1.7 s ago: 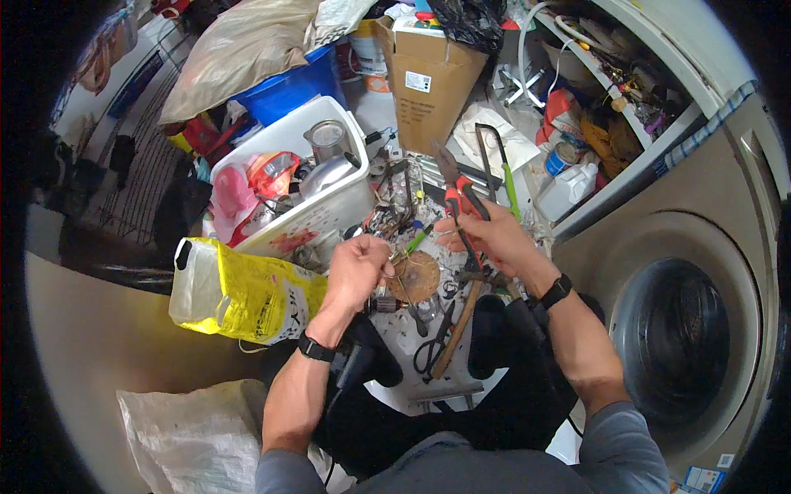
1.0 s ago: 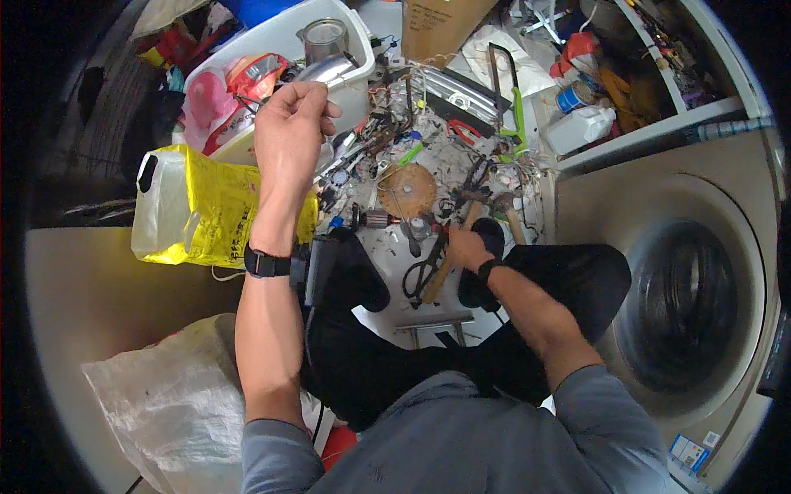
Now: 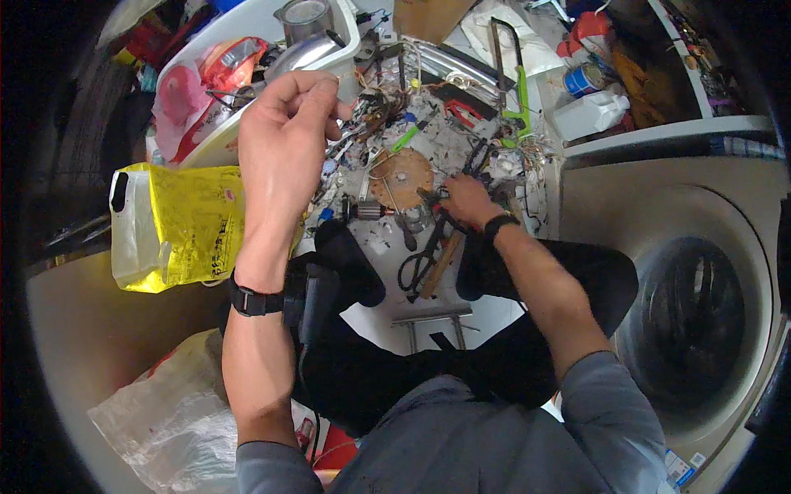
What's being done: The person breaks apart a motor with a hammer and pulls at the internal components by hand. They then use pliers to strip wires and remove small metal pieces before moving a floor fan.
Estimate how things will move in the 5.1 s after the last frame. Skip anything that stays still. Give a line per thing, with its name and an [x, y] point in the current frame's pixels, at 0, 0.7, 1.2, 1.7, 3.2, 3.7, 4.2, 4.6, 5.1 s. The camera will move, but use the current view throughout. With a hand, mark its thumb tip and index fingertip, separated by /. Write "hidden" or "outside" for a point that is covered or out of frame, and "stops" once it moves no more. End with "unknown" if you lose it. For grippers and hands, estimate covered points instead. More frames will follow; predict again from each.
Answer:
small bundle of copper wire: hidden [424, 101] [460, 148] [441, 140] [453, 196] [454, 138] [442, 118] [455, 112] [464, 144]
left hand: [334, 84]/[344, 92] [395, 125]/[401, 118] [452, 163]/[452, 123] [429, 149]/[436, 154] [438, 200]/[448, 195] [450, 149]/[456, 153] [437, 138]/[427, 132] [452, 133]/[450, 128] [457, 168]/[447, 128]
right hand: [442, 206]/[450, 190] [476, 124]/[467, 84] [510, 121]/[470, 148] [506, 112]/[484, 126] [444, 169]/[438, 125] [487, 115]/[455, 130] [452, 135]/[445, 125] [467, 117]/[452, 103] [491, 149]/[484, 102]

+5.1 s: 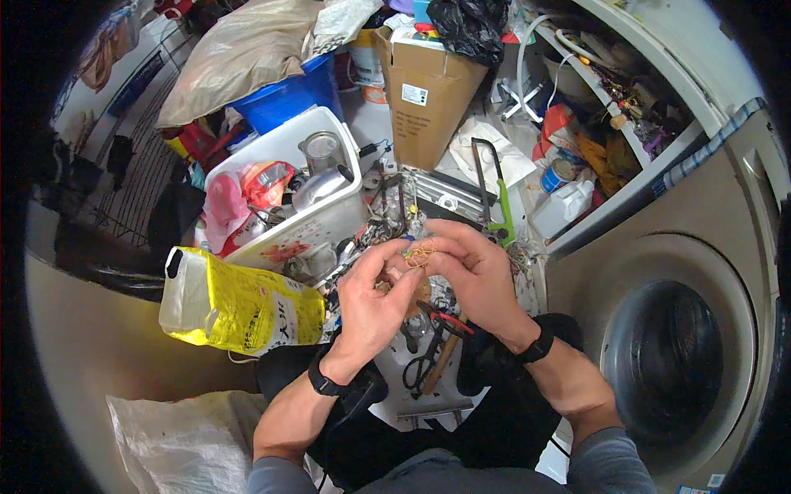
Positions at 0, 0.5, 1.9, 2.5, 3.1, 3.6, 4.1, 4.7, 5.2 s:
small bundle of copper wire: [418, 257] [418, 258] [413, 259] [400, 261] [397, 271] [394, 273] [392, 274] [451, 304] [706, 399]
left hand: [416, 273]/[407, 247] [417, 277]/[411, 251] [402, 260]/[402, 255] [390, 258]/[391, 258] [401, 276]/[394, 271] [399, 276]/[393, 271] [401, 280]/[391, 272] [438, 307]/[439, 304] [432, 270]/[427, 274]
right hand: [434, 258]/[429, 226] [432, 256]/[427, 227] [420, 270]/[419, 257] [448, 250]/[449, 243] [450, 455]/[427, 493] [472, 461]/[471, 477] [456, 383]/[453, 358] [470, 327]/[468, 309] [696, 419]/[720, 402]

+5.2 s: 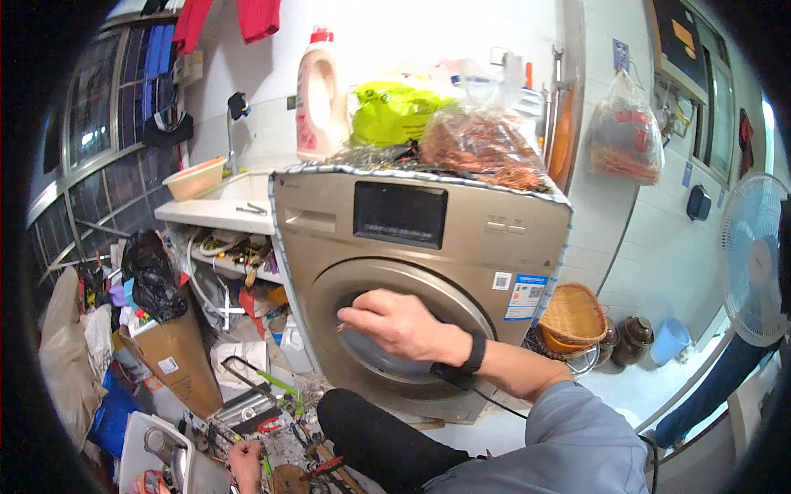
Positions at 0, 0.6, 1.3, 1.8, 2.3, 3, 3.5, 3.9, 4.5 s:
red and black handled pliers: [325, 467] [325, 467] [325, 467] [325, 467] [325, 467] [312, 472] [306, 470] [262, 431] [247, 428]
small bundle of copper wire: [342, 326] [551, 184] [487, 149] hidden hidden hidden hidden hidden hidden
left hand: [256, 446]/[258, 451] [249, 453]/[247, 454] [260, 457]/[256, 457] [264, 460]/[260, 461] [253, 466]/[248, 467] [224, 487]/[217, 485] outside/[236, 489] outside/[256, 491] outside/[259, 489]
right hand: [371, 330]/[347, 315] [552, 196]/[556, 183] [493, 151]/[495, 144] [495, 127]/[486, 115] [321, 352]/[301, 350] [335, 468]/[330, 459] [335, 472]/[322, 462] [287, 435]/[281, 428] [273, 433]/[272, 426]

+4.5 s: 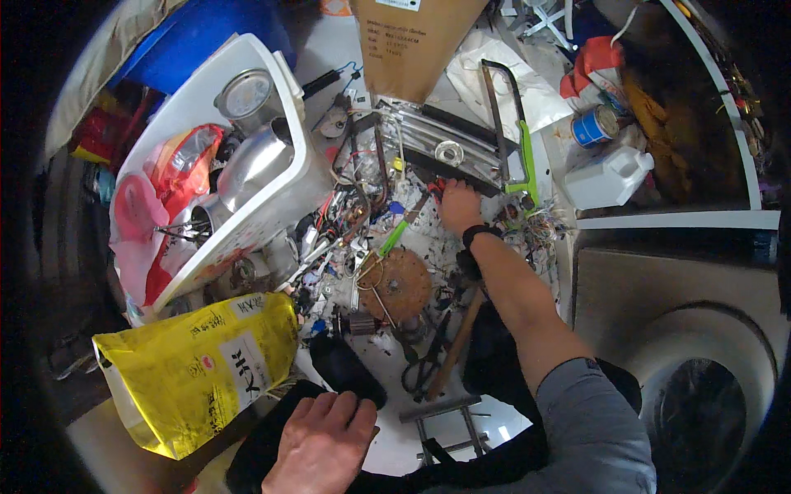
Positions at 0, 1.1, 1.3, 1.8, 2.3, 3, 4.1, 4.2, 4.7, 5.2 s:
red and black handled pliers: [436, 190] [522, 341] [519, 362] [525, 359] [527, 385] [527, 385] [527, 385] [527, 385] hidden hidden
red-handled cutters: [442, 184] [520, 339] [514, 363] [515, 374] [519, 377] [519, 377] [519, 377] [519, 377] hidden hidden
green utility knife: [395, 235] [395, 235] [395, 235] [395, 235] [395, 235] [430, 274] hidden hidden hidden hidden
round brown disc: [394, 284] [394, 284] [394, 284] [394, 284] [394, 284] [394, 284] [394, 284] [394, 284] [394, 281] [415, 256]
left hand: [371, 435]/[371, 410] [371, 398]/[368, 372] [376, 397]/[372, 371] [397, 396]/[395, 369] [347, 416]/[337, 390] [351, 419]/[341, 391] [294, 383]/[281, 357] [294, 387]/[281, 361] [308, 404]/[294, 379] [320, 399]/[307, 375]
right hand: [446, 199]/[455, 190] [515, 347]/[525, 341] [506, 373]/[518, 363] [516, 345]/[522, 334] [433, 253]/[425, 243] [447, 272]/[445, 263] [434, 272]/[447, 261] [432, 275]/[446, 267] [422, 286]/[426, 286] [431, 264]/[438, 260]

